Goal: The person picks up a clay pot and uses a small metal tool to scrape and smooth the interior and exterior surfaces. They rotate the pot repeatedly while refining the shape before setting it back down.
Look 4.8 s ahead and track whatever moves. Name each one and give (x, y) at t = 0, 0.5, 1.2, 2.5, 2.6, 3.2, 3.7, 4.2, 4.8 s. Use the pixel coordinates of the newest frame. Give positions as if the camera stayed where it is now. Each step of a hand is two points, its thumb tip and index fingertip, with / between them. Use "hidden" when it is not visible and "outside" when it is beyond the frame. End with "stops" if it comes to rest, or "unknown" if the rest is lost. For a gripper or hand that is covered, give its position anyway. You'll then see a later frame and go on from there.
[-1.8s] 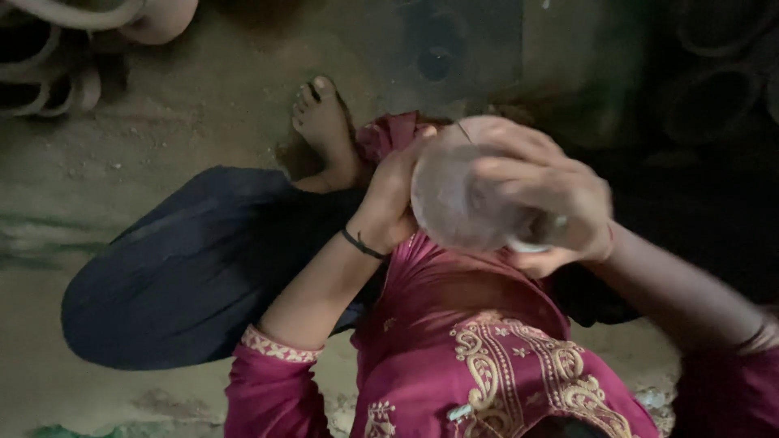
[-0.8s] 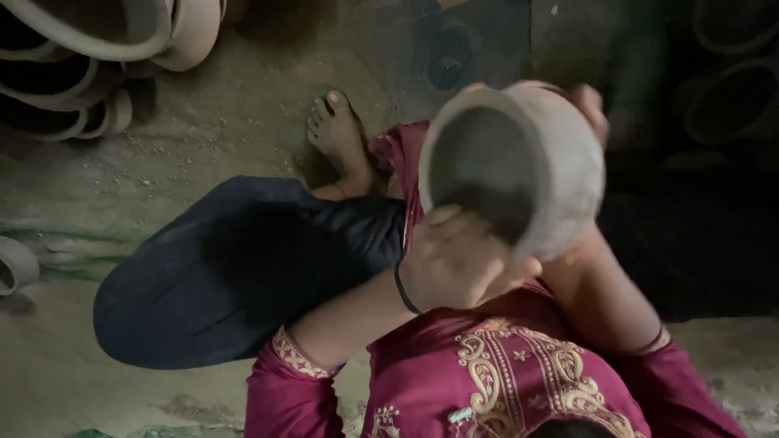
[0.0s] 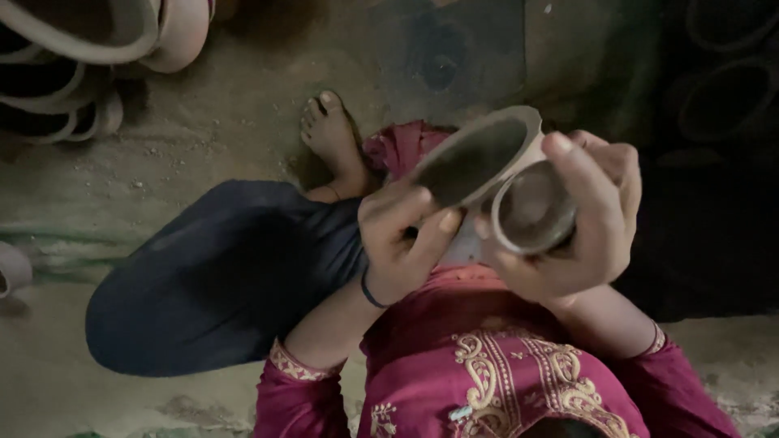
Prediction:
small clay pot: (487, 176) (482, 179) (470, 173) (454, 200) (470, 201) (463, 171) (444, 161) (444, 159) (457, 160)
metal ring scraper: (533, 207) (518, 237) (521, 247) (572, 183) (602, 135) (492, 221) (472, 203) (470, 199) (487, 219)
left hand: (453, 202)/(428, 224) (454, 232)/(430, 239) (399, 194)/(392, 218) (471, 235)/(427, 249) (462, 237)/(427, 244) (427, 188)/(425, 214) (424, 167)/(433, 199) (418, 163)/(429, 192) (397, 131)/(404, 180)
right hand: (481, 207)/(565, 142) (470, 223)/(517, 177) (470, 257)/(538, 177) (600, 262)/(622, 128) (633, 178)/(594, 102) (459, 227)/(521, 159) (433, 192)/(475, 156) (438, 193)/(468, 154) (456, 211)/(489, 165)

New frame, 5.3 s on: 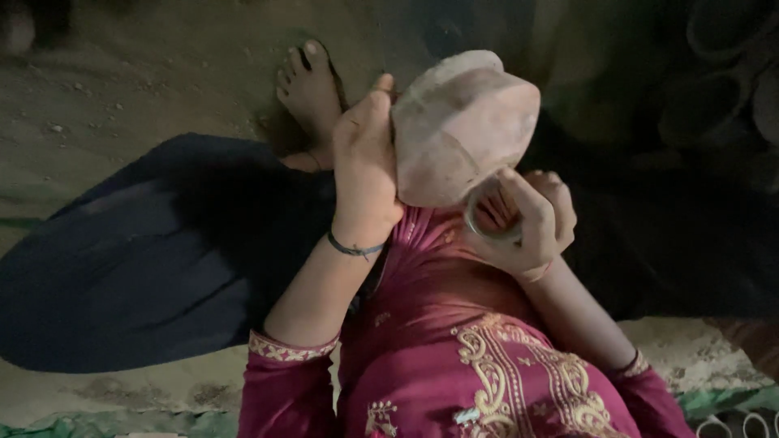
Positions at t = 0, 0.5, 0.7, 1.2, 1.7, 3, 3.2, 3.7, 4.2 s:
small clay pot: (465, 129) (487, 132) (490, 144) (481, 144) (482, 153) (477, 157) (501, 173) (455, 144) (519, 145)
metal ring scraper: (494, 209) (493, 218) (486, 211) (497, 219) (537, 118) (501, 94) (490, 122) (465, 184) hidden
left hand: (383, 88)/(398, 129) (406, 111)/(453, 106) (419, 125)/(463, 124) (408, 116)/(455, 110) (447, 158)/(462, 178) (454, 179)/(474, 155) (506, 235)/(492, 222) (417, 118)/(451, 112) (530, 211)/(501, 210)
right hand: (484, 199)/(519, 181) (458, 220)/(503, 175) (446, 226)/(499, 168) (477, 203)/(503, 171) (524, 143)/(534, 95) (513, 104)/(512, 71) (546, 68)/(504, 73) (435, 191)/(472, 134) (542, 84)/(532, 71)

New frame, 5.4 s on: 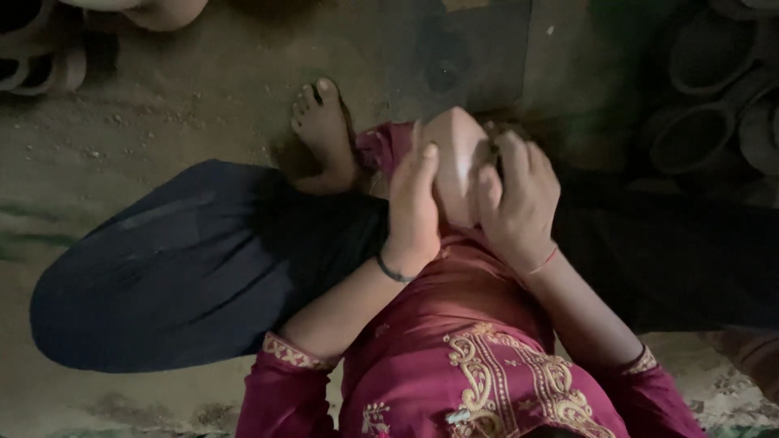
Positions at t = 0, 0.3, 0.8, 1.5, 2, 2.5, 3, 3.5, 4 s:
small clay pot: (455, 167) (456, 180) (500, 195) (444, 158) (466, 172) (466, 174) (463, 166) (479, 171) (478, 170)
metal ring scraper: (492, 156) (496, 169) (504, 191) (514, 218) (482, 231) (483, 226) (486, 183) (515, 206) (511, 228)
left hand: (440, 149)/(453, 138) (412, 156)/(435, 145) (512, 246)/(496, 240) (379, 136)/(410, 122) (405, 152)/(447, 137) (415, 154)/(450, 146) (420, 142)/(452, 134) (423, 142)/(461, 132) (420, 139)/(463, 129)
right hand: (497, 155)/(502, 140) (468, 213)/(480, 174) (501, 118)/(475, 105) (468, 238)/(497, 190) (442, 250)/(481, 198) (453, 218)/(488, 180) (454, 186)/(496, 144) (479, 210)/(523, 170) (478, 227)/(512, 192)

